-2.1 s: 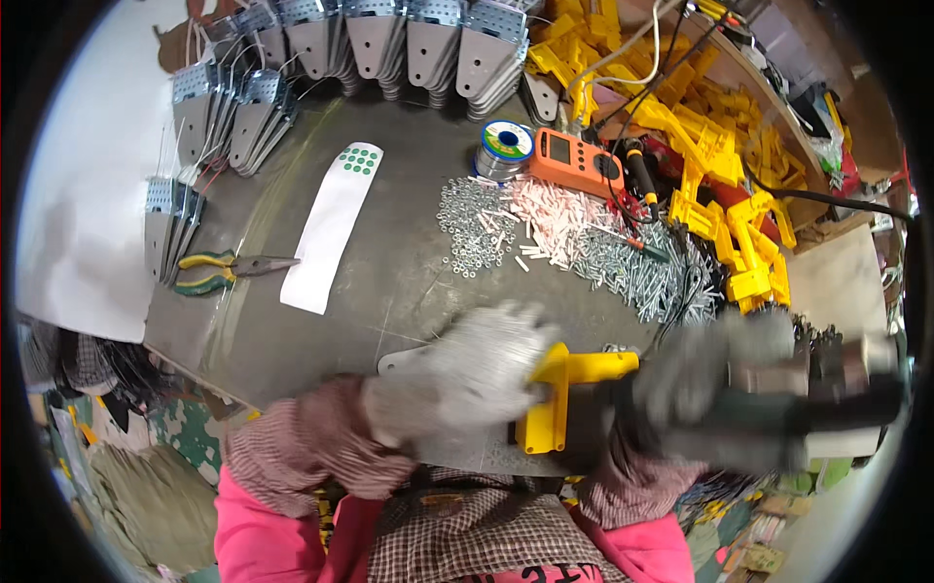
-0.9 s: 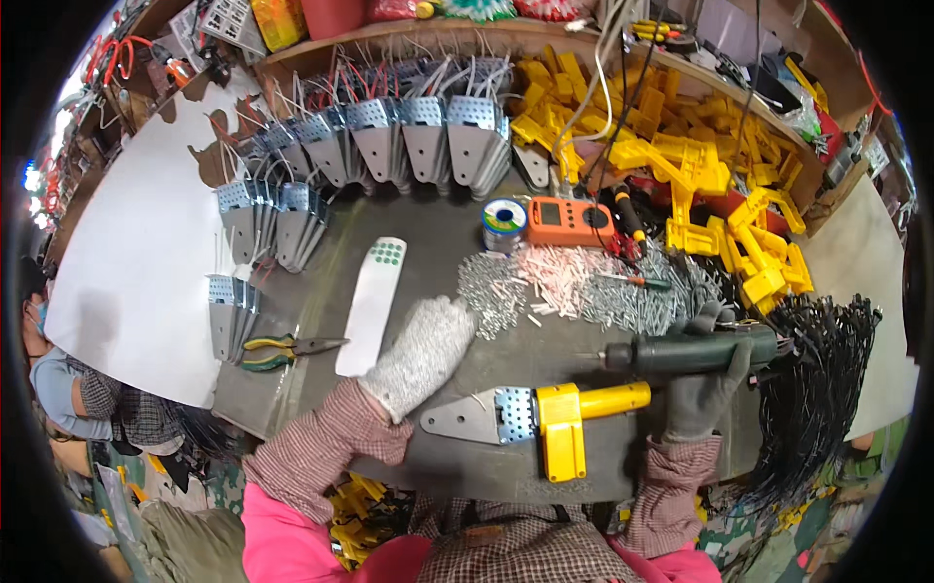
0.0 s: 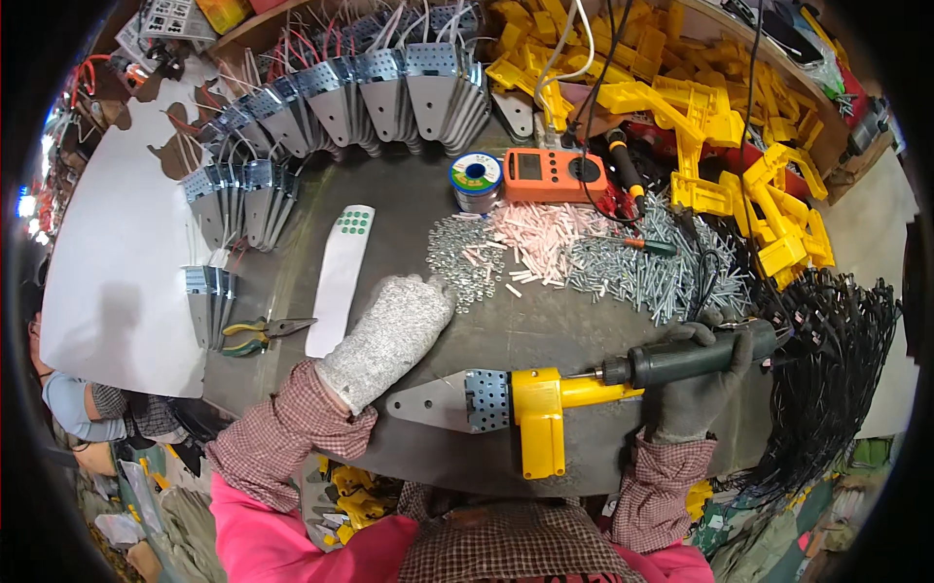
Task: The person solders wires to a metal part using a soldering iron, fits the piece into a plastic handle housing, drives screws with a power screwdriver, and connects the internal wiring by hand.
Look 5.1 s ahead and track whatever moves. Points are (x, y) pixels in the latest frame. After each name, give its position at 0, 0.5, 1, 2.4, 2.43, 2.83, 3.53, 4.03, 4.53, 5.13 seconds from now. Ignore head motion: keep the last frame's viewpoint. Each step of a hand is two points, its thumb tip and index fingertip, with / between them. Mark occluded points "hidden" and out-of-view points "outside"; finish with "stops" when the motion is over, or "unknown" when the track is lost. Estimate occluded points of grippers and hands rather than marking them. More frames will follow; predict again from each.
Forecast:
dark green power screwdriver: (686, 356) (688, 356) (689, 355) (689, 363) (687, 363) (688, 362) (691, 384) (685, 393) (680, 396) (703, 382)
left hand: (428, 315)/(434, 298) (439, 308)/(437, 289) (425, 315)/(431, 295) (485, 412)/(495, 387) (483, 412)/(495, 387) (486, 414)/(500, 386) (452, 341)/(447, 329) (495, 436)/(486, 421) (483, 435)/(484, 422) (482, 445)/(485, 432)
right hand: (747, 336)/(732, 312) (748, 336)/(730, 312) (746, 334)/(731, 314) (752, 345)/(732, 324) (753, 345)/(732, 324) (756, 343)/(734, 320) (749, 373)/(735, 342) (752, 380)/(725, 365) (751, 393)/(718, 371) (748, 377)/(715, 339)

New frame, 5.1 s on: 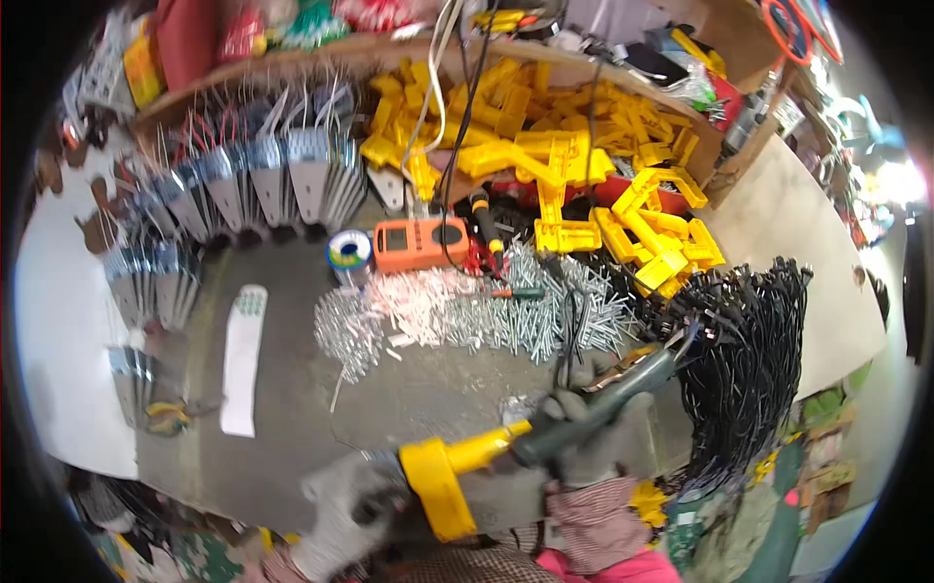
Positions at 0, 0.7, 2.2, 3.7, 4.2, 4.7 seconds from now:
dark green power screwdriver: (598, 408) (664, 396) stops
assembled yellow-handled heating tool: (430, 474) (445, 490) (348, 449) (380, 378) outside hidden
white sheet of green stickers: (242, 359) (242, 359) (285, 346) (246, 370) stops
left hand: (398, 502)/(397, 489) (394, 521)/(383, 490) (271, 338)/(267, 315) (421, 403)/(416, 381) outside (294, 548)/(295, 546)
right hand: (643, 393)/(603, 367) (578, 273)/(581, 261) (286, 331)/(283, 311) (455, 230)/(458, 214) outside/(311, 578) outside

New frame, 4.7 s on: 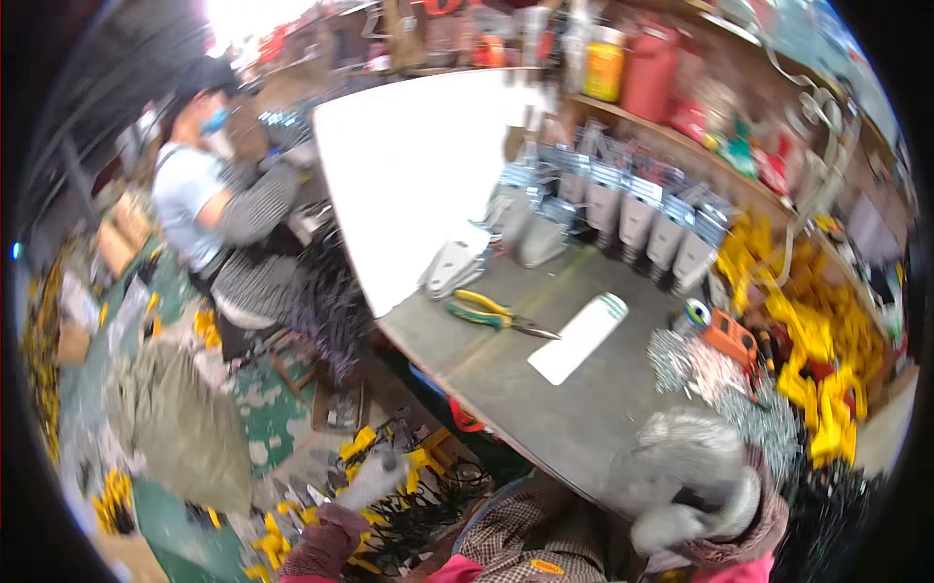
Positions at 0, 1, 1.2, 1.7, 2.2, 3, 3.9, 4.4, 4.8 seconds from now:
metal heating plate with wires: (457, 258) (638, 460) (633, 449) (626, 455) (631, 452) (603, 450) (599, 456) hidden hidden
black spacer ring: hidden hidden hidden (770, 401) (719, 462) hidden (683, 468) stops
yellow plastic handle half: hidden hidden hidden hidden hidden (675, 478) (669, 485) (665, 490) (662, 494)
left hand: (401, 479)/(398, 478) (621, 474)/(636, 444) (664, 486)/(680, 457) (663, 493)/(680, 482) (682, 491)/(694, 461) (641, 505)/(667, 453) (735, 433)/(741, 435) (709, 474)/(715, 468) (694, 476)/(700, 468)
right hand: (603, 514)/(597, 476) (757, 401)/(757, 398) (751, 358)/(753, 354) (762, 419)/(766, 413) (697, 490)/(701, 483) (726, 484)/(725, 474) (747, 495)/(752, 487) (684, 524)/(684, 509) (689, 520)/(687, 509)

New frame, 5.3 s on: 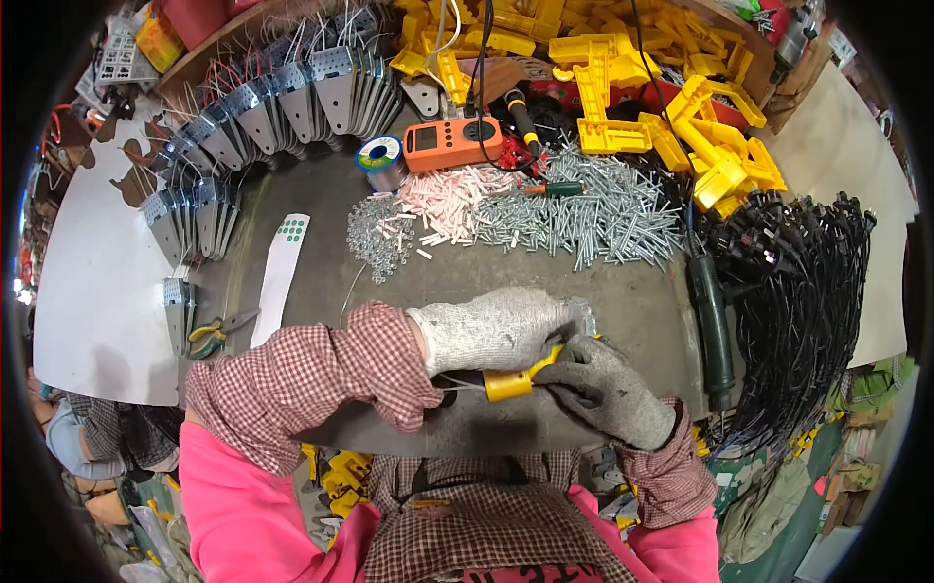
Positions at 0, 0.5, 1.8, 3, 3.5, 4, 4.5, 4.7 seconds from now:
dark green power screwdriver: (711, 325) (711, 325) (711, 325) (631, 323) (631, 324) (626, 318) stops
yellow plastic handle half: (514, 380) (518, 378) (487, 355) (483, 355) (484, 354) (488, 353) (496, 357) (499, 357)
left hand: (553, 349)/(555, 333) (493, 380)/(528, 340) (459, 413)/(448, 342) (461, 407)/(442, 342) (401, 284)/(402, 268) (417, 366)/(405, 355) (434, 376)/(422, 362) (429, 372)/(424, 359)
right hand: (559, 391)/(547, 381) (528, 405)/(522, 380) (525, 368)/(524, 316) (697, 300)/(681, 276) (691, 301)/(678, 271) (692, 293)/(673, 268) stops

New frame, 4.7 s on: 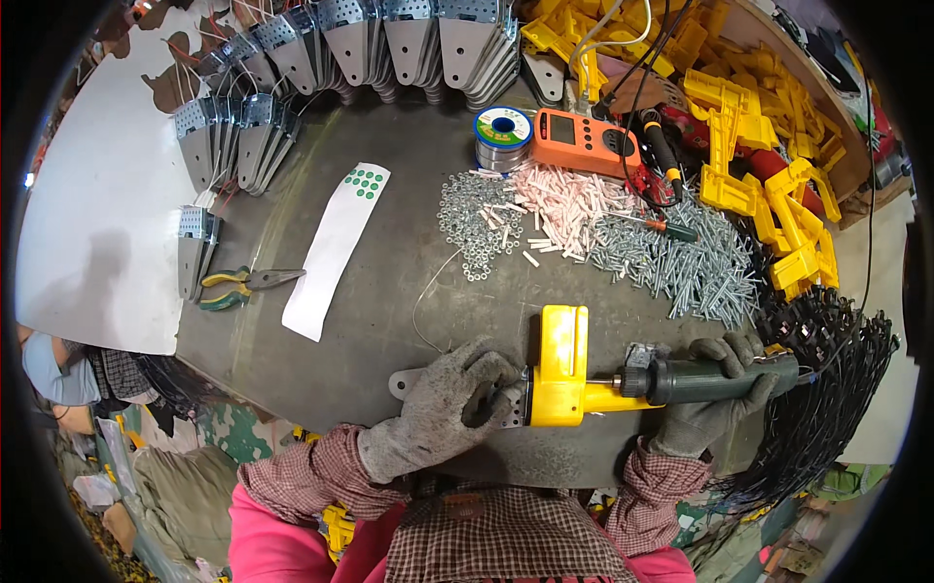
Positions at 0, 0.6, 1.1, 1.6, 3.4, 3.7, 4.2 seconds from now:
dark green power screwdriver: (711, 379) (713, 383) (719, 400) (704, 399) hidden (755, 382) (755, 382)
metal heating plate with wires: (474, 392) (474, 394) (466, 371) (471, 372) (502, 398) stops
yellow plastic handle half: (565, 379) (565, 380) (551, 362) (557, 364) (573, 389) (546, 377) (543, 375)
left hand: (506, 389)/(507, 377) (510, 398)/(520, 378) (502, 239)/(500, 225) (499, 412)/(495, 403) (511, 321)/(515, 299) (505, 257)/(516, 239) (467, 312)/(476, 305)
right hand: (775, 377)/(758, 350) (774, 382)/(761, 354) (771, 409)/(769, 367) (770, 404)/(760, 367) (719, 391)/(738, 357) (609, 390)/(600, 359) (836, 388)/(844, 385)

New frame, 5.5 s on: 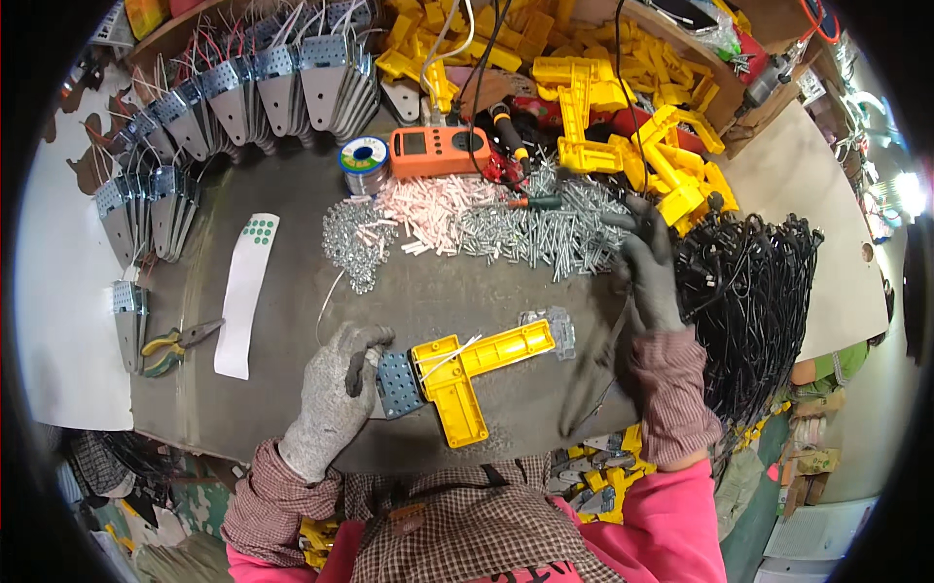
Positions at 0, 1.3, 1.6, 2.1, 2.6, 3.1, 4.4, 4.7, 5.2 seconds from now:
black power cord: (610, 357) (585, 265) (580, 262) (578, 269) (570, 266) (567, 265) (580, 265) (579, 267) (588, 271)
left hand: (371, 350)/(382, 339) (451, 302)/(451, 277) (410, 281)/(409, 268) (434, 314)/(432, 298) (429, 300)/(429, 284) (421, 321)/(433, 286) (428, 305)/(428, 287) (427, 311)/(428, 296) (362, 248)/(367, 225)
right hand: (623, 235)/(631, 202) (485, 303)/(480, 280) (462, 284)/(461, 286) (452, 307)/(449, 307) (453, 293)/(451, 297) (452, 305)/(446, 302) (454, 301)/(453, 294) (458, 307)/(446, 282) (460, 288)/(451, 294)

